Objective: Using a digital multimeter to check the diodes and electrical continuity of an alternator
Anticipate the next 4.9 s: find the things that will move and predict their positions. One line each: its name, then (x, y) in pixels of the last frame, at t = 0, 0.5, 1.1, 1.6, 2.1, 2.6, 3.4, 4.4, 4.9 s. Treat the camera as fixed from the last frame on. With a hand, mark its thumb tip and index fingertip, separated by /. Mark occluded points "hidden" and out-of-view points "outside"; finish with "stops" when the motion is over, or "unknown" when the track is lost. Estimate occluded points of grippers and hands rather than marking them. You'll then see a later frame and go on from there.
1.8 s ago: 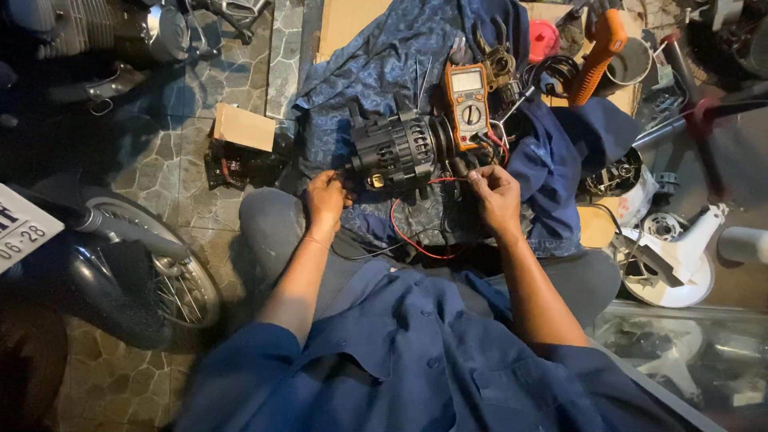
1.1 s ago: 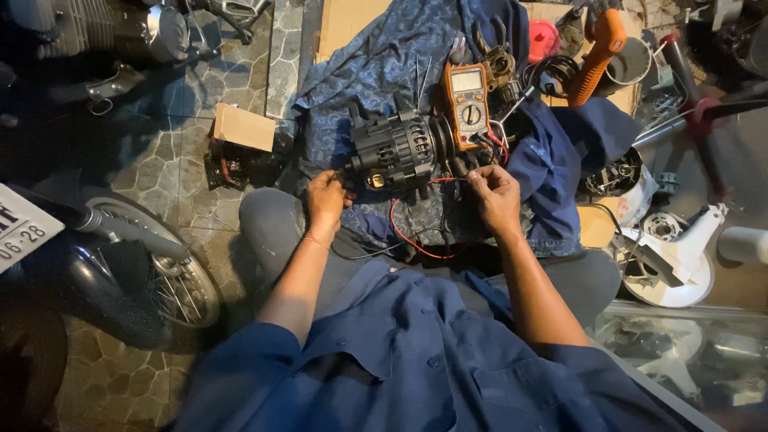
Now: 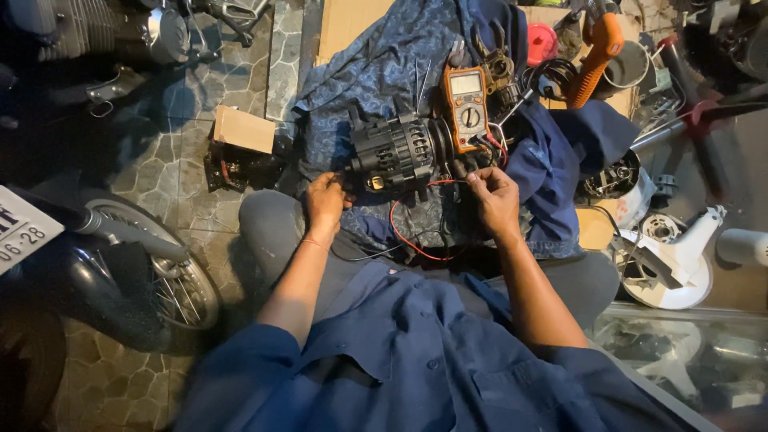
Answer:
black multimeter probe: (342, 178) (342, 178) (342, 177) (341, 177) (359, 215) (536, 146) (522, 170) stops
dark cylindrical impact driver: (460, 169) (460, 169) (460, 169) (460, 169) (460, 169) (460, 169) (460, 169) (472, 201) (483, 206)
left hand: (338, 180)/(346, 178) (338, 181)/(346, 177) (337, 181)/(346, 180) (337, 180)/(345, 179) (344, 189)/(348, 188) (427, 184)/(395, 130) (410, 185)/(393, 114) (404, 195)/(392, 120) (407, 194)/(394, 120)
right hand: (472, 175)/(472, 178) (472, 175)/(472, 177) (471, 175)/(472, 177) (472, 175)/(472, 178) (409, 240)/(413, 223) (516, 176)/(514, 177) (489, 201)/(488, 190) (490, 212)/(487, 203) (483, 224)/(491, 209)

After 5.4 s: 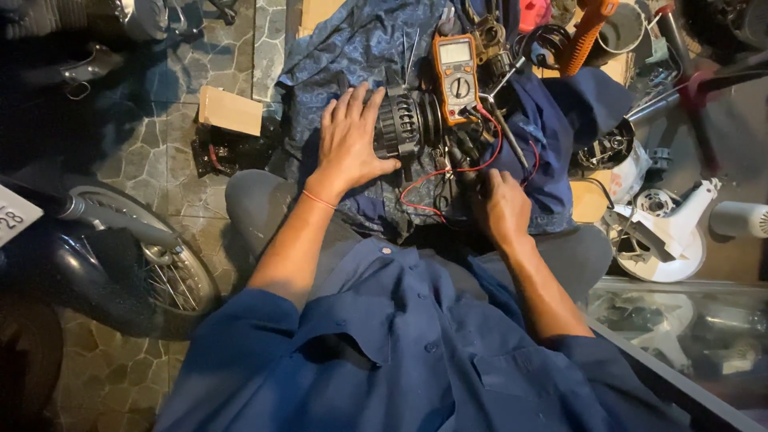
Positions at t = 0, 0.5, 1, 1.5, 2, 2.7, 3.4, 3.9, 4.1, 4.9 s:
red multimeter test lead: (437, 172) (437, 172) (437, 172) (437, 172) (436, 215) (433, 200) (533, 211) (548, 202) (554, 187) (519, 235)
dark cylindrical impact driver: (473, 178) hidden hidden hidden hidden (465, 185) (479, 202) (496, 199) (495, 206) (469, 236)
left hand: (396, 168)/(381, 91) (397, 166)/(381, 90) (397, 167)/(381, 90) (398, 168)/(383, 91) (426, 176)/(425, 153) (414, 197)/(418, 203) (456, 207)/(470, 188) (471, 191)/(486, 186) (470, 197)/(491, 190) (458, 239)/(461, 228)
right hand: (473, 195)/(487, 181) (453, 140)/(449, 139) (453, 144)/(449, 142) (453, 148)/(458, 143) (453, 193)/(455, 178) (443, 218)/(443, 210) (555, 224)/(543, 206) (592, 214)/(578, 212) (610, 195)/(609, 189) (463, 257)/(456, 198)

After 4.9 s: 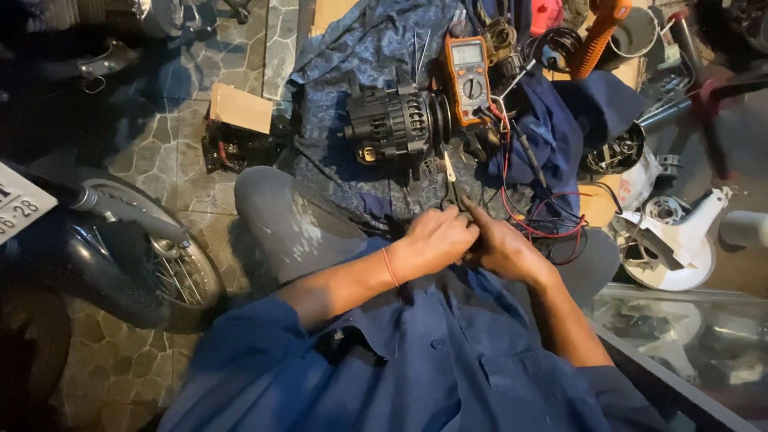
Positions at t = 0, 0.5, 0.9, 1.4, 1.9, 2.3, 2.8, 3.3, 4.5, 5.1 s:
dark cylindrical impact driver: (475, 240) (483, 210) (466, 213) (467, 215) (458, 229) (467, 237) (460, 185) (458, 203) (467, 192) (474, 187)
steel screwdriver bit: hidden (444, 211) (411, 170) (420, 179) (423, 191) (445, 187) (451, 113) (438, 130) (412, 165) (416, 164)
left hand: (464, 242)/(467, 232) (436, 186)/(448, 189) (386, 154)/(395, 152) (402, 163)/(409, 162) (419, 171)/(420, 177) (440, 164)/(437, 169) (413, 115)/(358, 87) (403, 110)/(380, 79) (402, 101)/(379, 81) (402, 99)/(380, 79)
right hand: (468, 261)/(463, 202) (457, 226)/(463, 220) (458, 234)/(462, 225) (459, 231)/(464, 220) (458, 255)/(449, 210) (454, 223)/(449, 185) (451, 147)/(457, 116) (445, 181)/(447, 149) (446, 193)/(427, 170) (469, 197)/(433, 161)

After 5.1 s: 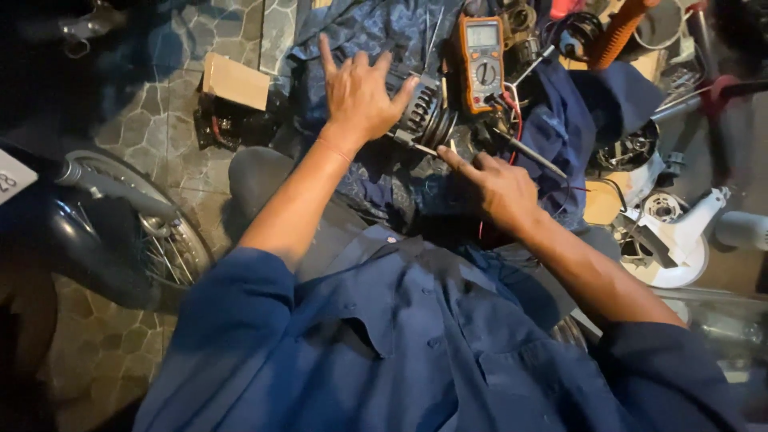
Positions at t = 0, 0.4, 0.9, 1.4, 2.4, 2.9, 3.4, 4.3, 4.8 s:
black alternator with pulley: (408, 106) (401, 101) (401, 100) (402, 101) (401, 109) (385, 107) (394, 112) (405, 117) (404, 114)
dark cylindrical impact driver: (482, 175) (473, 179) (480, 206) (470, 205) (460, 132) (439, 112) (415, 94) (436, 87) (434, 91)
steel screwdriver bit: (425, 149) (440, 162) (437, 168) (434, 168) (469, 80) (428, 61) (363, 76) (386, 75) (387, 83)
left hand: (415, 77)/(391, 54) (445, 167)/(441, 149) (437, 164)/(432, 154) (439, 169)/(434, 152) (387, 88)/(355, 93) (352, 76)/(348, 92) (350, 97)/(380, 101) (364, 121)/(370, 111) (339, 85)/(380, 115)
right hand: (478, 186)/(443, 146) (449, 189)/(445, 155) (461, 215)/(450, 187) (455, 211)/(444, 180) (421, 160)/(447, 104) (406, 146)/(427, 82) (424, 146)/(402, 76) (440, 146)/(408, 71) (445, 147)/(412, 80)

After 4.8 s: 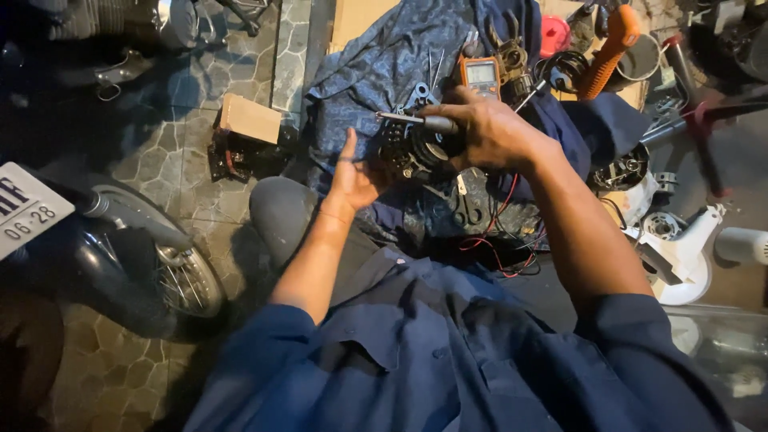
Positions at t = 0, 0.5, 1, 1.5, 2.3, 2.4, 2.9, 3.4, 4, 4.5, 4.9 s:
dark cylindrical impact driver: (442, 124) (456, 122) (439, 130) (414, 144) (467, 97) (453, 73) (432, 58) (433, 63) (428, 63) (436, 57) (417, 45)
steel screwdriver bit: (400, 118) (414, 114) (394, 125) (374, 142) (395, 106) (390, 105) hidden hidden hidden hidden hidden
left hand: (354, 120)/(391, 145) (381, 120)/(399, 159) (366, 118)/(378, 151) (388, 183)/(369, 123) (374, 120)/(397, 99) (396, 114)/(404, 97) (390, 115)/(397, 116) (386, 121)/(397, 114) (425, 151)/(387, 110) (424, 147)/(387, 103) (418, 149)/(384, 103)
right hand: (454, 172)/(422, 114) (460, 168)/(432, 110) (450, 172)/(416, 115) (448, 158)/(391, 128) (516, 141)/(457, 81) (443, 112)/(435, 57) (410, 82)/(416, 37) (395, 89)/(431, 37) (439, 33)/(427, 43) (452, 78)/(420, 46) (441, 34)/(422, 17)

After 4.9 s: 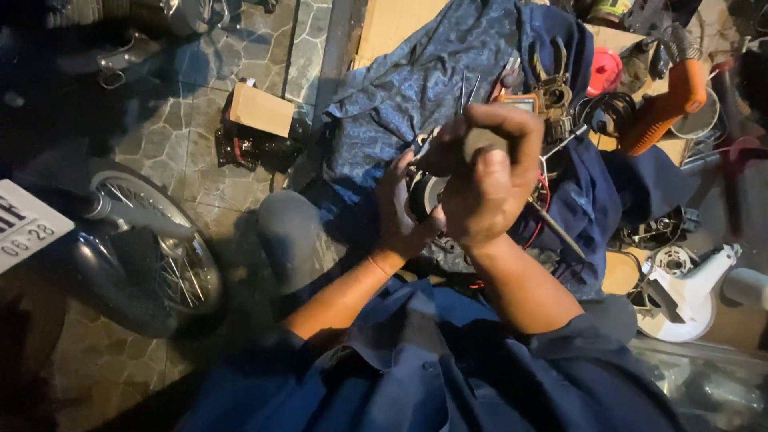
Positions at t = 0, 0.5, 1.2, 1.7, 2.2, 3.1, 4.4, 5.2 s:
black alternator with pulley: (430, 192) (427, 179) (446, 191) (441, 186) (438, 183) (441, 199) (452, 205) (445, 202)
dark cylindrical impact driver: (466, 150) (465, 154) (481, 176) (467, 170) (467, 158) (439, 146) (560, 224) (556, 250)
steel screwdriver bit: hidden hidden (423, 169) (419, 160) (415, 152) hidden hidden hidden
left hand: (442, 206)/(411, 153) (446, 203)/(411, 146) (449, 208)/(416, 155) (449, 209)/(413, 155) (451, 207)/(411, 152) (441, 205)/(408, 159) (434, 166)/(421, 163) (414, 173)/(418, 168)
right hand: (496, 153)/(474, 113) (450, 196)/(430, 185) (485, 193)/(487, 188) (472, 177)/(503, 200) (500, 163)/(496, 152) (467, 171)/(448, 151) (539, 218)/(556, 202) (435, 188)/(454, 165)

